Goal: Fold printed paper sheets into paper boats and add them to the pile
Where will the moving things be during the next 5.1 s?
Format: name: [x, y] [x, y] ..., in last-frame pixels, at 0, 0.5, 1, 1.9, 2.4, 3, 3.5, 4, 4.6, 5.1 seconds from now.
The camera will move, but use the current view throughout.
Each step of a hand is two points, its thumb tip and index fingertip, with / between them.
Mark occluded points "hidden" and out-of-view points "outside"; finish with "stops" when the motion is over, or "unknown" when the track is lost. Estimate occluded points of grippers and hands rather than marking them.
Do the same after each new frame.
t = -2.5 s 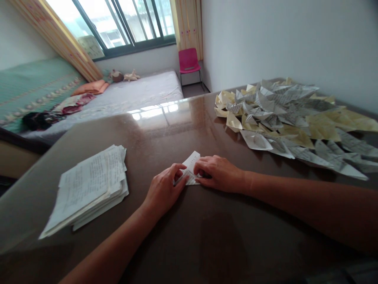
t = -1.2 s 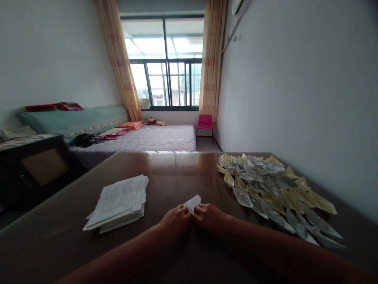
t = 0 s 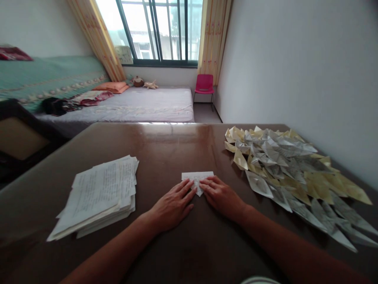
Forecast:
folded white printed paper sheet: [198, 181] [199, 181] [200, 188] [201, 187] [201, 187] [199, 190] [196, 189] [198, 188] stops
left hand: [192, 207]/[199, 190] [190, 196]/[198, 185] [193, 193]/[195, 189] [195, 191]/[195, 191] [196, 192]/[197, 193] [191, 191]/[193, 189] [188, 192]/[190, 189] [192, 199]/[199, 193] [191, 212]/[207, 203] [198, 208]/[203, 203]
right hand: [205, 194]/[197, 187] [206, 187]/[201, 176] [206, 189]/[201, 178] [205, 190]/[202, 190] [201, 191]/[197, 186] [197, 192]/[197, 189] [198, 189]/[200, 189] [197, 189]/[201, 189] [203, 180]/[202, 179] [205, 186]/[208, 180]

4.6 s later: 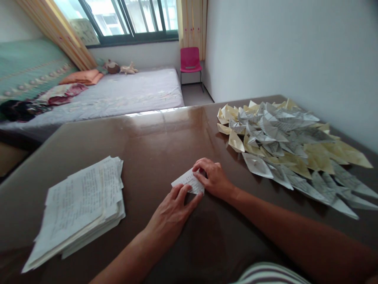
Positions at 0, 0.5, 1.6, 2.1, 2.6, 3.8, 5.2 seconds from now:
folded white printed paper sheet: [190, 182] [193, 181] [197, 191] [194, 191] [191, 186] [188, 177] [188, 178]
left hand: [186, 207]/[203, 195] [193, 203]/[198, 196] [205, 216]/[197, 195] [181, 205]/[189, 194] [179, 188]/[188, 176] [184, 193]/[188, 185] [183, 193]/[185, 189]
right hand: [196, 172]/[195, 170] [200, 178]/[202, 169] [197, 178]/[191, 175] [201, 190]/[196, 184] [200, 187]/[189, 177] [199, 187]/[193, 182] [197, 186]/[196, 189]

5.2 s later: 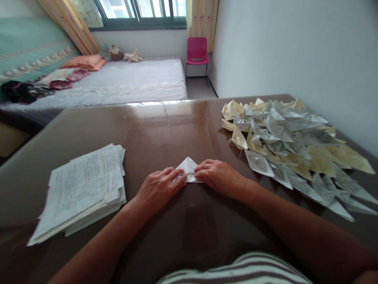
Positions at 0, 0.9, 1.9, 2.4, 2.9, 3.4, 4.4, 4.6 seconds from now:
left hand: [183, 184]/[185, 180] [191, 183]/[193, 174] [181, 169]/[177, 171] [194, 187]/[196, 173] [190, 186]/[192, 174] [178, 183]/[175, 179] [184, 175]/[182, 165] [186, 173]/[181, 164]
right hand: [197, 178]/[196, 182] [198, 178]/[192, 173] [202, 166]/[205, 165] [202, 165]/[205, 165] [210, 182]/[200, 170] [212, 175]/[209, 172] [196, 168]/[197, 158] [190, 178]/[192, 168]

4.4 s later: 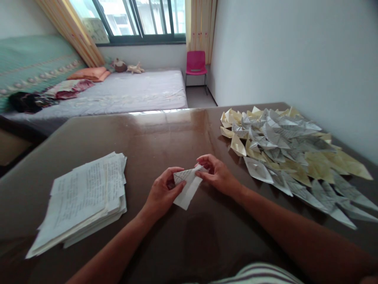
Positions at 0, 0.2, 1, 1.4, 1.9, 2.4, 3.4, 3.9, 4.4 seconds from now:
folded white printed paper sheet: [188, 185] [186, 174] [192, 174] [192, 172] [193, 172] [193, 171] [193, 171] [192, 172] [185, 178]
left hand: [186, 182]/[183, 172] [187, 181]/[182, 172] [183, 186]/[187, 182] [181, 175]/[182, 173] [181, 176]/[183, 171] [187, 188]/[197, 177] [178, 188]/[184, 181] [183, 184]/[184, 180] [185, 188]/[189, 183]
right hand: [197, 176]/[197, 165] [191, 185]/[193, 176] [205, 182]/[203, 181] [206, 170]/[206, 172] [205, 170]/[207, 170] [205, 170]/[207, 170] [207, 173]/[209, 167] [207, 174]/[206, 174] [201, 186]/[200, 169]

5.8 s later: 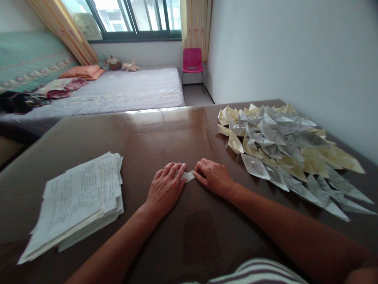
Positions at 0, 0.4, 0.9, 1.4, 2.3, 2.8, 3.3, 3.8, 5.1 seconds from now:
folded white printed paper sheet: [187, 177] [184, 179] [187, 179] [183, 171] [197, 181] [197, 181] [197, 181] [197, 181] [202, 198]
left hand: [185, 179]/[186, 166] [187, 181]/[186, 172] [186, 182]/[188, 174] [187, 186]/[192, 179] [190, 191]/[198, 184] [189, 188]/[197, 176] [189, 189]/[196, 176] [189, 189]/[198, 175] [190, 187]/[185, 179]
right hand: [194, 173]/[199, 173] [195, 175]/[193, 175] [194, 181]/[193, 181] [189, 182]/[195, 188] [204, 166]/[205, 166] [199, 171]/[203, 164] [199, 168]/[200, 170] [201, 175]/[197, 173] [193, 184]/[188, 174]

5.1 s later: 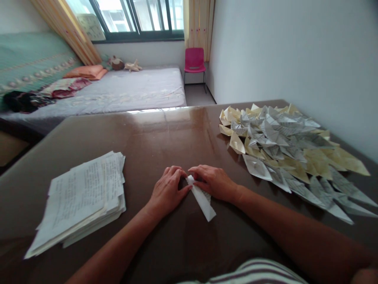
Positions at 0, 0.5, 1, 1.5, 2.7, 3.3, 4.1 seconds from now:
folded white printed paper sheet: [203, 198] [204, 197] [205, 196] [205, 201] [201, 189] [201, 194] [181, 181]
left hand: [191, 187]/[187, 179] [190, 182]/[186, 179] [190, 180]/[185, 175] [189, 181]/[189, 184] [201, 192]/[206, 182] [197, 193]/[206, 186] [185, 177]/[186, 176]
right hand: [194, 184]/[189, 174] [194, 183]/[195, 183] [192, 183]/[188, 180] [193, 182]/[192, 184] [199, 171]/[196, 177] [199, 174]/[193, 178] [184, 168]/[179, 160]

